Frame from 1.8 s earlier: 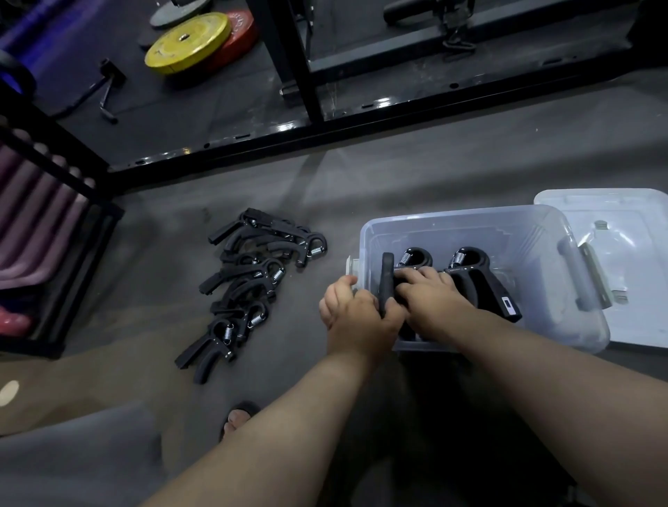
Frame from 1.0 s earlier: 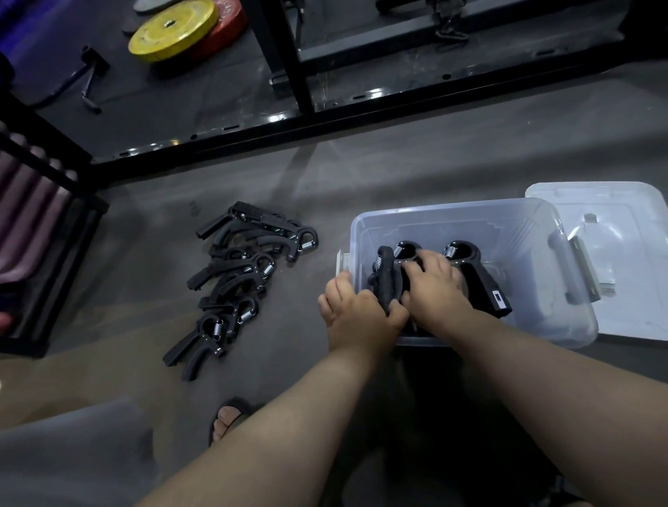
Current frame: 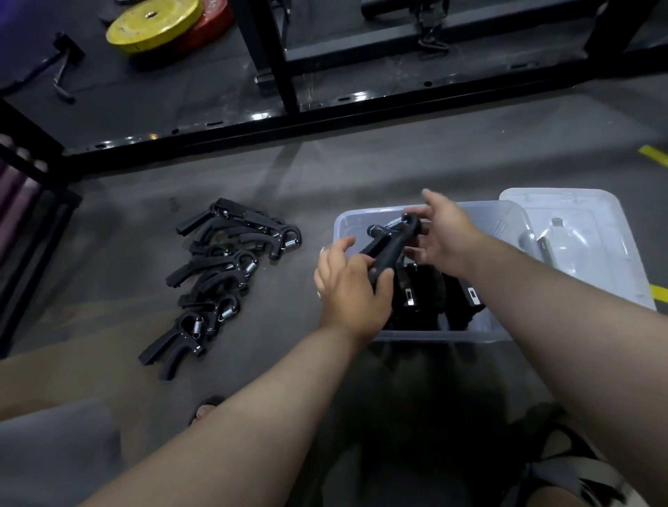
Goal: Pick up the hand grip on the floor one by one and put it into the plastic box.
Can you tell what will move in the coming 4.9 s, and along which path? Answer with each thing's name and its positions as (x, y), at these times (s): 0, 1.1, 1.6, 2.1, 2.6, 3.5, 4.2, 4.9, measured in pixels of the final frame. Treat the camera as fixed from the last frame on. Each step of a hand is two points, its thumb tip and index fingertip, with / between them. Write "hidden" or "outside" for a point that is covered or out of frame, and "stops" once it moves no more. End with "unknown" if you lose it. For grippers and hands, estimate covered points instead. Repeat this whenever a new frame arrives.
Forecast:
black hand grip: (391, 246) (339, 230) (376, 251) (403, 265) (442, 274) stops
left hand: (386, 270)/(375, 267) (318, 242)/(347, 256) (396, 293)/(384, 275) (358, 300)/(357, 264) (353, 300)/(351, 300) (337, 289)/(337, 253) (303, 291)/(289, 264) (211, 344)/(187, 347)
right hand: (422, 195)/(402, 213) (397, 260)/(389, 255) (367, 252)/(360, 258) (417, 267)/(409, 263) (465, 285)/(443, 282) (399, 290)/(412, 273) (344, 256)/(362, 241) (310, 286)/(327, 253)

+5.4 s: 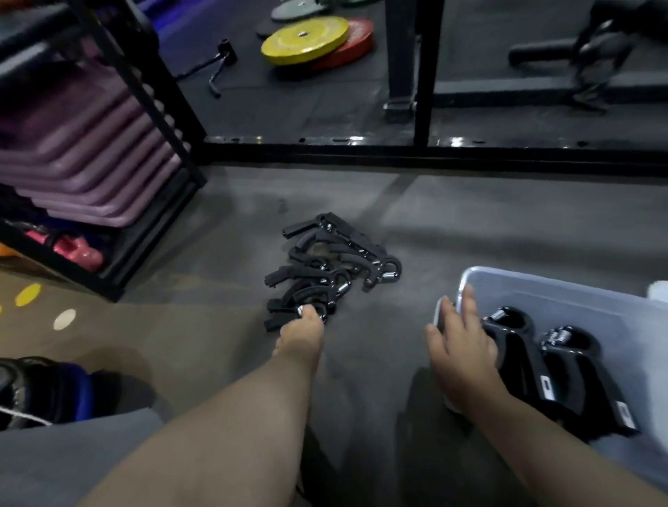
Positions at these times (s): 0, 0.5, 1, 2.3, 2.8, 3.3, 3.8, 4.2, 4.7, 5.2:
black hand grip: (303, 318) (495, 316) (626, 351) (583, 363) stops
black hand grip: (305, 294) (305, 294) (305, 294) (305, 294) (303, 297) (327, 299) (403, 242) (587, 297) (665, 374) (624, 396)
left hand: (305, 310)/(299, 331) (455, 277)/(482, 309) (485, 350)/(491, 323) (443, 352)/(428, 309) (324, 302)/(313, 284) (327, 316)/(320, 301) (388, 236)/(402, 248) (590, 321)/(597, 328) (503, 344)/(504, 309) (500, 365)/(487, 340)
right hand: (430, 325)/(441, 299) (495, 338)/(491, 349) (658, 373)/(644, 379) (489, 335)/(494, 307) (446, 331)/(465, 300) (446, 333)/(464, 301) (463, 307)/(474, 291) (561, 282)/(534, 291) (656, 374)/outside (636, 390)/(623, 388)

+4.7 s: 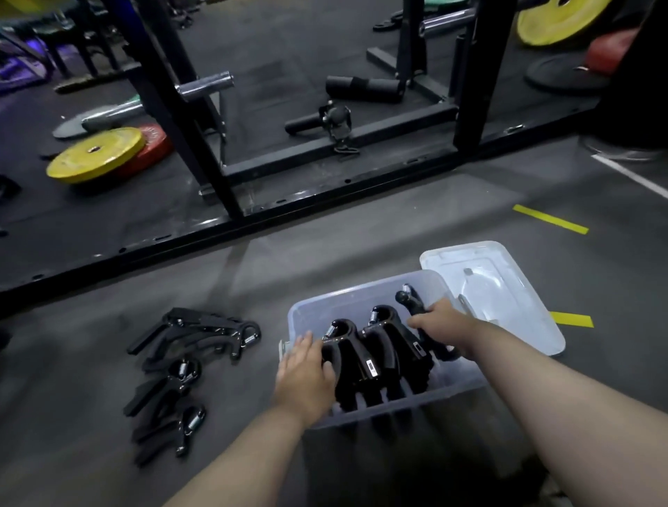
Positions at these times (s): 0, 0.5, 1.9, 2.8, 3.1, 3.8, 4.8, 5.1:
black hand grip: (423, 319) (421, 341) (421, 349) hidden hidden hidden hidden hidden
black hand grip: (172, 432) (172, 432) (172, 432) (172, 432) (172, 436) (199, 432) (223, 430) (232, 384)
left hand: (325, 356)/(320, 329) (332, 373)/(324, 357) (336, 371)/(325, 349) (286, 366)/(276, 341) (201, 412)/(192, 414) (216, 436)/(210, 424) (212, 455)/(208, 454) (218, 399)/(215, 413)
right hand: (411, 324)/(428, 314) (420, 337)/(419, 339) (410, 325)/(409, 345) (316, 335)/(327, 303) (261, 383)/(277, 351) (267, 385)/(279, 355) stops

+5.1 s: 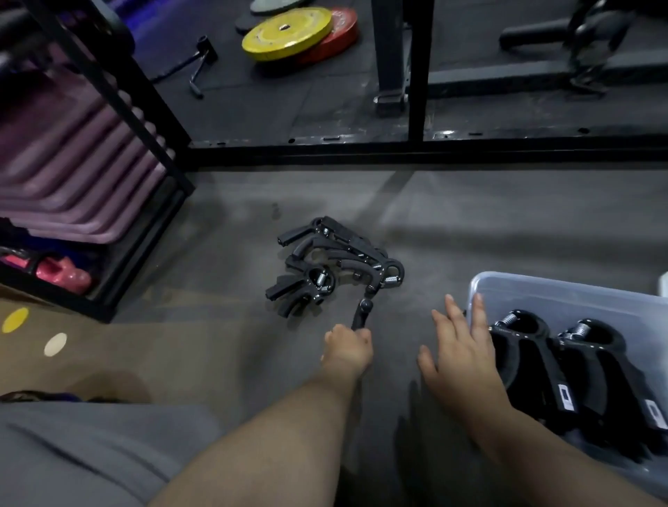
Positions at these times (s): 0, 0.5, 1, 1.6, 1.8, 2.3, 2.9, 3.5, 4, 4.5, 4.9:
black hand grip: (362, 316) (516, 282) outside (643, 395) (643, 396) (639, 397) (635, 396) (630, 387) (641, 393) stops
left hand: (357, 330)/(347, 339) (517, 299)/(505, 303) (543, 378)/(542, 339) (521, 390)/(505, 359) (523, 390)/(508, 356) (529, 388)/(515, 350) (533, 391)/(520, 348) (498, 378)/(492, 326) (461, 345)/(442, 305) (335, 291)/(322, 279) (328, 307)/(311, 283)
right hand: (425, 354)/(437, 321) (507, 268)/(482, 277) outside (658, 401)/(642, 397) (654, 408)/(648, 397) (664, 414)/(654, 393) (663, 420)/(641, 387) (645, 358)/(641, 351) (473, 306)/(479, 276) (434, 321)/(443, 290) (434, 332)/(439, 303)

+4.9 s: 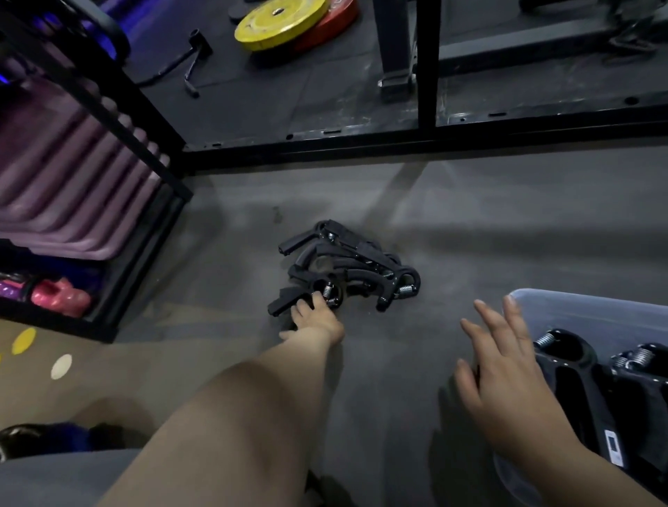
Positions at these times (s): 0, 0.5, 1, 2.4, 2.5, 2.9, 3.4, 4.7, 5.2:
black hand grip: (311, 299) (337, 325) (380, 323) outside outside outside outside outside outside
left hand: (336, 323)/(316, 296) (343, 332)/(341, 319) (384, 316)/(383, 300) (556, 413)/(567, 364) (549, 430)/(535, 383) (551, 433)/(540, 385) (552, 430)/(545, 386) stops
right hand: (460, 364)/(464, 326) (464, 364)/(461, 329) (465, 350)/(466, 310) outside outside outside outside outside outside

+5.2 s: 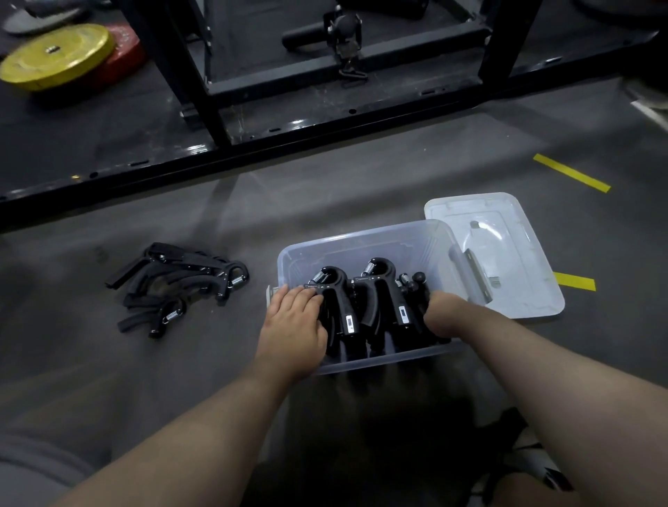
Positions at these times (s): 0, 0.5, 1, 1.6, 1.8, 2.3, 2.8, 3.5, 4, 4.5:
right hand: (434, 307)/(432, 303) (427, 321)/(425, 319) (429, 311)/(431, 306) (428, 321)/(429, 312) (430, 318)/(432, 310) (435, 317)/(427, 310) (435, 317)/(427, 313) (411, 270)/(409, 260) (420, 297)/(408, 270) (420, 298)/(416, 270)

